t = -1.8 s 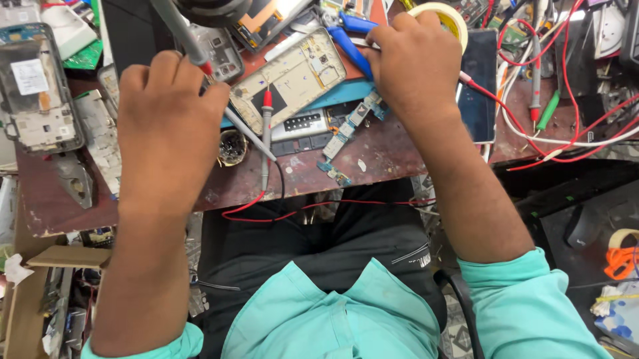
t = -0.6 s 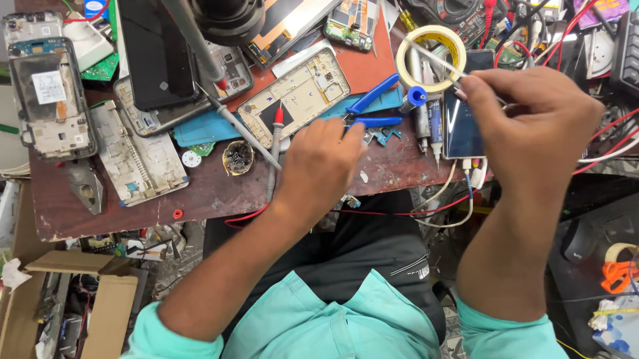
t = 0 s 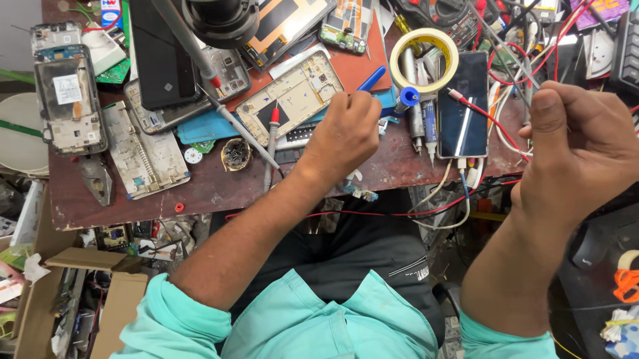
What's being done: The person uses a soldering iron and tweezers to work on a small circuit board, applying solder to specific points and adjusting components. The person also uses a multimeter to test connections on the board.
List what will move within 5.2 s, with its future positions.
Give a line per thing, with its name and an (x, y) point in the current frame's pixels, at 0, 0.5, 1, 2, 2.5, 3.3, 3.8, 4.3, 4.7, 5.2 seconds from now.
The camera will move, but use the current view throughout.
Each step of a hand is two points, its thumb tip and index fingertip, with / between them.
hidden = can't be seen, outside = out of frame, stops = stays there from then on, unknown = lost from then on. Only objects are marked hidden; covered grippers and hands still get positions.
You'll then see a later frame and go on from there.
blue-handled cutters: (364, 90) (364, 94) (307, 14) (283, 57) stops
metal tweezers: (504, 55) (513, 54) (456, 50) (260, 181) (307, 173) (319, 183) (311, 180) stops
long narrow blue circuit board: (359, 165) (359, 165) (359, 165) (359, 165) (359, 165) (356, 152) stops
left hand: (364, 126)/(358, 126) (356, 120)/(350, 110) (302, 42)/(297, 45) (287, 183)/(301, 183) (330, 177)/(333, 169) (337, 192)/(337, 188) (331, 189)/(329, 188) stops
right hand: (539, 93)/(543, 99) (547, 88)/(554, 87) (489, 80)/(486, 77) outside unknown

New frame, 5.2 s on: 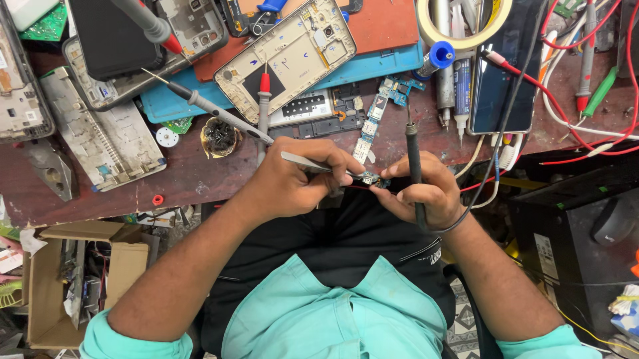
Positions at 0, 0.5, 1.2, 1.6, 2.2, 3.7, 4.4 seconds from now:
metal tweezers: (316, 165) (318, 165) (317, 161) (311, 157) (312, 160) (306, 152) (308, 152)
dark grey soldering iron: (414, 163) (414, 163) (415, 162) (416, 165) (440, 137) (451, 156) (447, 162)
right hand: (374, 189)/(407, 193) (374, 188)/(406, 192) (372, 188)/(407, 193) (373, 188)/(407, 195) (424, 177)/(436, 160) (435, 153)/(467, 146) (427, 160)/(462, 149)

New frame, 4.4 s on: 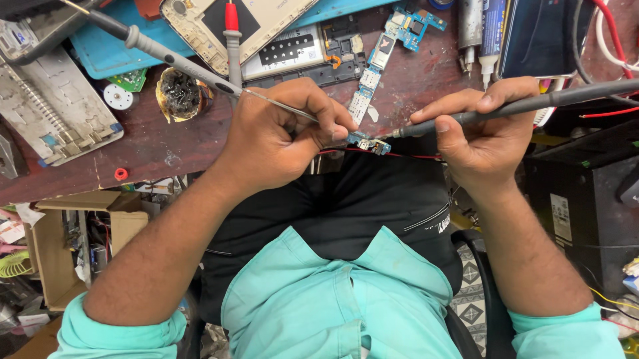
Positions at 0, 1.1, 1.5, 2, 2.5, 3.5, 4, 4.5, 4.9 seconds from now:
dark grey soldering iron: (467, 118) (469, 120) (471, 117) (467, 130) (464, 133) stops
right hand: (441, 116)/(488, 100) (447, 116)/(495, 107) (451, 118)/(500, 105) (436, 130)/(499, 104) (434, 135)/(495, 111) (435, 129)/(495, 109) stops

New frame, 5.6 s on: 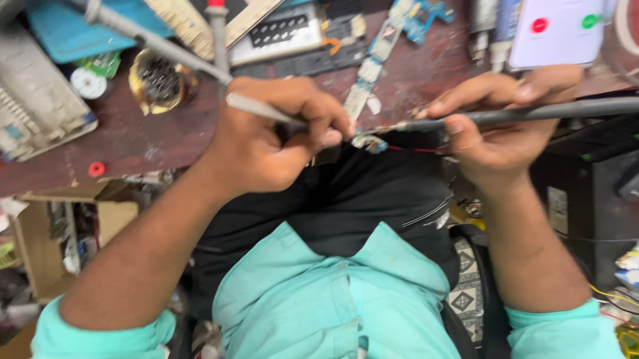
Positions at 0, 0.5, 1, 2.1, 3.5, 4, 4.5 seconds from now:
metal tweezers: (282, 117) (278, 111) (285, 109) (281, 107) (291, 110) (288, 114) (271, 109)
dark grey soldering iron: (479, 118) (497, 107) (493, 104) (490, 105) hidden hidden hidden
left hand: (327, 132)/(311, 136) (335, 129)/(313, 130) (327, 127)/(317, 130) (332, 121)/(314, 128) (337, 129)/(324, 125) (337, 129)/(318, 125) (322, 119)/(319, 122)
right hand: (448, 114)/(518, 93) (476, 108)/(530, 88) (486, 109)/(537, 79) (475, 109)/(530, 81) unknown

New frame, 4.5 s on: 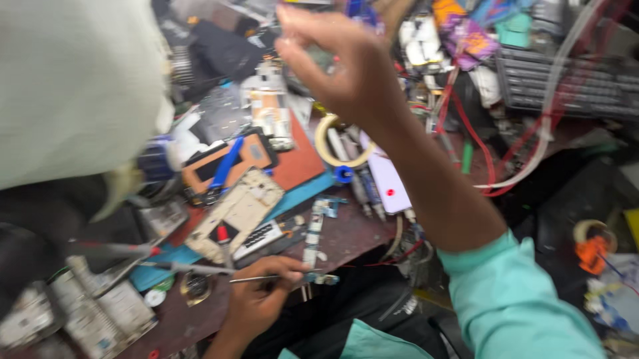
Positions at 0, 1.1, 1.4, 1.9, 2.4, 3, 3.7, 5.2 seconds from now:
metal tweezers: (262, 278) (264, 267) (268, 269) (269, 270) (278, 267) (344, 318) hidden hidden
left hand: (294, 274)/(292, 277) (290, 268)/(284, 265) (292, 269)/(286, 266) (298, 275)/(289, 267) (299, 274)/(292, 262) (341, 353)/(334, 333) (329, 318)/(323, 317) outside
right hand: (288, 50)/(282, 23) (506, 189)/(504, 195) (426, 195)/(430, 180) (420, 199)/(429, 175) (346, 325)/(349, 305) (330, 351)/(333, 344) (300, 341)/(298, 339) (319, 350)/(294, 331)

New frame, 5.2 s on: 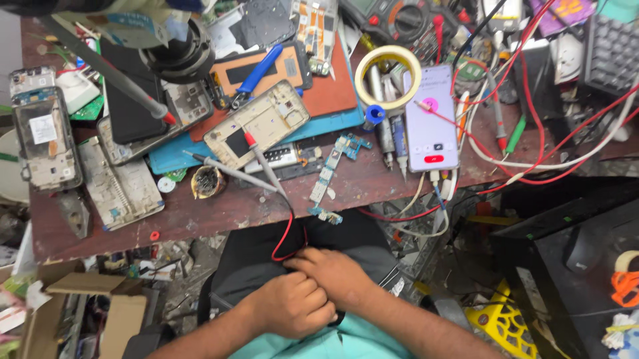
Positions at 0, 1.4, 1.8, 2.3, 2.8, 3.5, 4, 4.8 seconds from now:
metal tweezers: hidden hidden hidden hidden hidden (424, 162) (406, 196) (391, 177)
left hand: (333, 317)/(318, 310) (161, 195)/(143, 189) (164, 89)/(145, 85) (158, 78)/(141, 71) (289, 239)/(291, 223) (321, 227)/(321, 195) (324, 225)/(320, 185) (321, 220)/(320, 187)
right hand: (306, 288)/(288, 264) (374, 175)/(381, 156) (377, 151)/(387, 136) (375, 158)/(382, 145) (380, 236)/(378, 221) (419, 172)/(402, 168) (388, 208)/(389, 185) (392, 180)/(386, 174)

